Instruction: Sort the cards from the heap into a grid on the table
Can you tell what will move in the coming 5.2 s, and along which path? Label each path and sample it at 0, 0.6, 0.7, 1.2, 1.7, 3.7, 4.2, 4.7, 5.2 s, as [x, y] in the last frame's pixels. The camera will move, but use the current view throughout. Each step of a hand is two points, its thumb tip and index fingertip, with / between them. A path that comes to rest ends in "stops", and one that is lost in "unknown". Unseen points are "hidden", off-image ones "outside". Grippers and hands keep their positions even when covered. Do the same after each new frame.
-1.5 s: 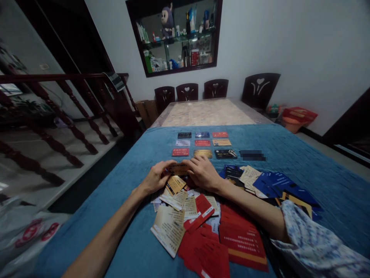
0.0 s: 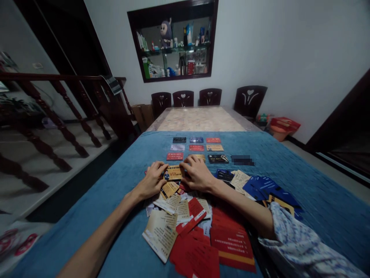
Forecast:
gold VIP card: [174, 172] [181, 172] [183, 170] [200, 159] [212, 152] [215, 145] [218, 146] stops
left hand: [165, 180]/[171, 167] [170, 179]/[176, 169] [172, 177]/[178, 167] [189, 166]/[193, 160] [202, 158]/[203, 153] [207, 151]/[209, 147] [206, 148]/[209, 144] [212, 156]/[216, 153] [231, 169]/[235, 166]
right hand: [182, 179]/[180, 168] [188, 179]/[187, 170] [191, 177]/[190, 168] [208, 166]/[206, 161] [218, 158]/[217, 155] [219, 150]/[217, 149] [228, 149]/[221, 142] [245, 155]/[239, 156] [260, 172]/[256, 173]

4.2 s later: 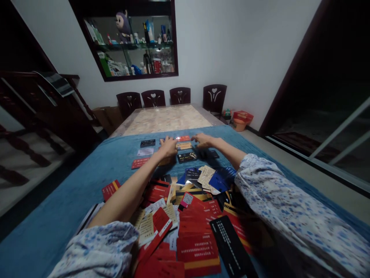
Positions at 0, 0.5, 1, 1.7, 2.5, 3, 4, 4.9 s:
black card with white text: [230, 245] [230, 245] [230, 245] [229, 239] [214, 196] [206, 182] [202, 176] [204, 170]
left hand: [176, 149]/[179, 145] [180, 158]/[185, 154] [197, 168]/[202, 164] [233, 254]/[231, 216] [216, 209]/[210, 194] [206, 191]/[197, 181] [192, 176]/[198, 178] [191, 177]/[199, 175]
right hand: [197, 147]/[190, 141] [210, 151]/[206, 152] [223, 165]/[220, 167] [225, 179]/[223, 180] [216, 175]/[214, 177] [213, 194]/[210, 185] [215, 176]/[209, 175] [217, 172]/[214, 171]

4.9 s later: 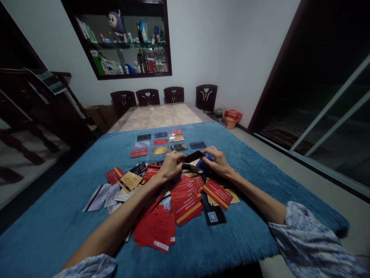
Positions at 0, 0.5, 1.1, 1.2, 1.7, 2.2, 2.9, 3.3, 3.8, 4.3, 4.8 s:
black card with white text: [193, 157] [197, 156] [192, 160] [191, 159] [191, 159] [190, 157] [190, 157] [190, 158] [185, 159] [169, 157] [157, 150]
left hand: [182, 161]/[188, 160] [186, 158]/[191, 155] [185, 163]/[190, 161] [184, 163]/[189, 160] [181, 165]/[187, 158] [180, 164]/[185, 155] [183, 166]/[185, 151] [181, 167]/[184, 155] [177, 167]/[180, 159] [160, 165]/[164, 158] [148, 157]/[152, 151]
right hand: [202, 157]/[200, 157] [201, 154]/[198, 153] [192, 160]/[189, 159] [194, 160]/[190, 157] [197, 163]/[191, 153] [198, 163]/[193, 152] [198, 161]/[194, 149] [198, 164]/[194, 153] [193, 165]/[189, 155] [177, 162]/[173, 153] [164, 154]/[163, 148]

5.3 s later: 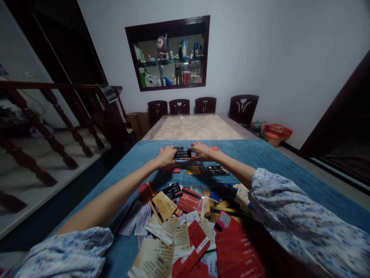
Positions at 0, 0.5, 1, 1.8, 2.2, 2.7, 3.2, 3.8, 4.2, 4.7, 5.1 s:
black card with white text: [182, 154] [178, 148] [177, 147] [176, 148] stops
gold VIP card: [163, 207] [163, 207] [163, 207] [163, 207] [163, 207] [163, 207] [163, 207] [164, 208] [167, 205] [168, 205] [168, 202]
left hand: [175, 161]/[177, 156] [172, 154]/[174, 150] [170, 153]/[174, 151] [171, 154]/[174, 153] [171, 153]/[176, 150] [168, 155]/[172, 148] [168, 163]/[172, 154] [162, 199]/[170, 182] [165, 204]/[174, 186] [170, 192]/[171, 190] [169, 184]/[169, 187]
right hand: [189, 162]/[189, 156] [183, 154]/[184, 149] [182, 152]/[183, 149] [184, 152]/[181, 151] [183, 153]/[180, 150] [184, 152]/[180, 146] [184, 162]/[182, 163] [173, 196]/[172, 196] [175, 200]/[174, 198] [177, 203]/[176, 199] [174, 212]/[175, 200]

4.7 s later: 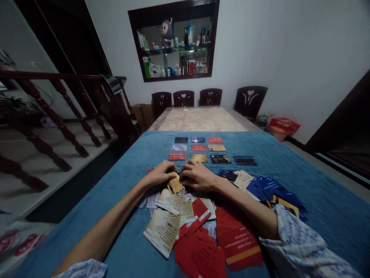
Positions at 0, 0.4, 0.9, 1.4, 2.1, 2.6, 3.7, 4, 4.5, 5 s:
gold VIP card: [175, 185] [175, 182] [178, 181] [179, 181] [179, 178] [180, 176] [181, 167] [181, 165] [182, 164] [183, 163]
left hand: [176, 176]/[176, 175] [175, 169]/[175, 172] [176, 178]/[178, 175] [177, 188]/[182, 175] [178, 185]/[180, 176] [176, 178]/[179, 176] [172, 169]/[175, 167] [172, 166]/[174, 165] [174, 166]/[177, 162] [173, 167]/[176, 160]
right hand: [182, 185]/[181, 182] [180, 192]/[181, 182] [183, 185]/[180, 179] [187, 178]/[183, 179] [185, 189]/[186, 179] [185, 174]/[186, 176] [191, 169]/[182, 163] [190, 168]/[184, 161] [191, 165]/[186, 159] [191, 166]/[187, 158]

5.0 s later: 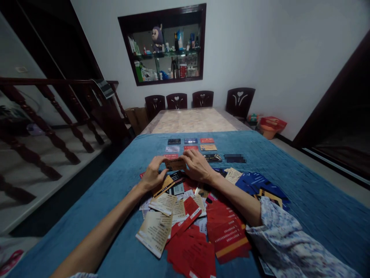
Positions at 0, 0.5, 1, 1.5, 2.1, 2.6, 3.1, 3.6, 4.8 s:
gold VIP card: [175, 164] [178, 163] [190, 157] [204, 147] [208, 145] stops
left hand: [166, 169]/[168, 162] [168, 170]/[172, 157] [181, 164]/[185, 154] [196, 153]/[197, 149] [200, 149]/[201, 147] [200, 151]/[202, 149] [200, 151]/[201, 150] [197, 149]/[201, 145] [163, 171]/[166, 168]
right hand: [183, 166]/[179, 159] [185, 165]/[181, 158] [198, 162]/[195, 154] [213, 152]/[210, 150] [214, 148]/[212, 144] [212, 148]/[212, 147] [213, 150]/[212, 149] [214, 149]/[212, 148] [188, 154]/[185, 156]

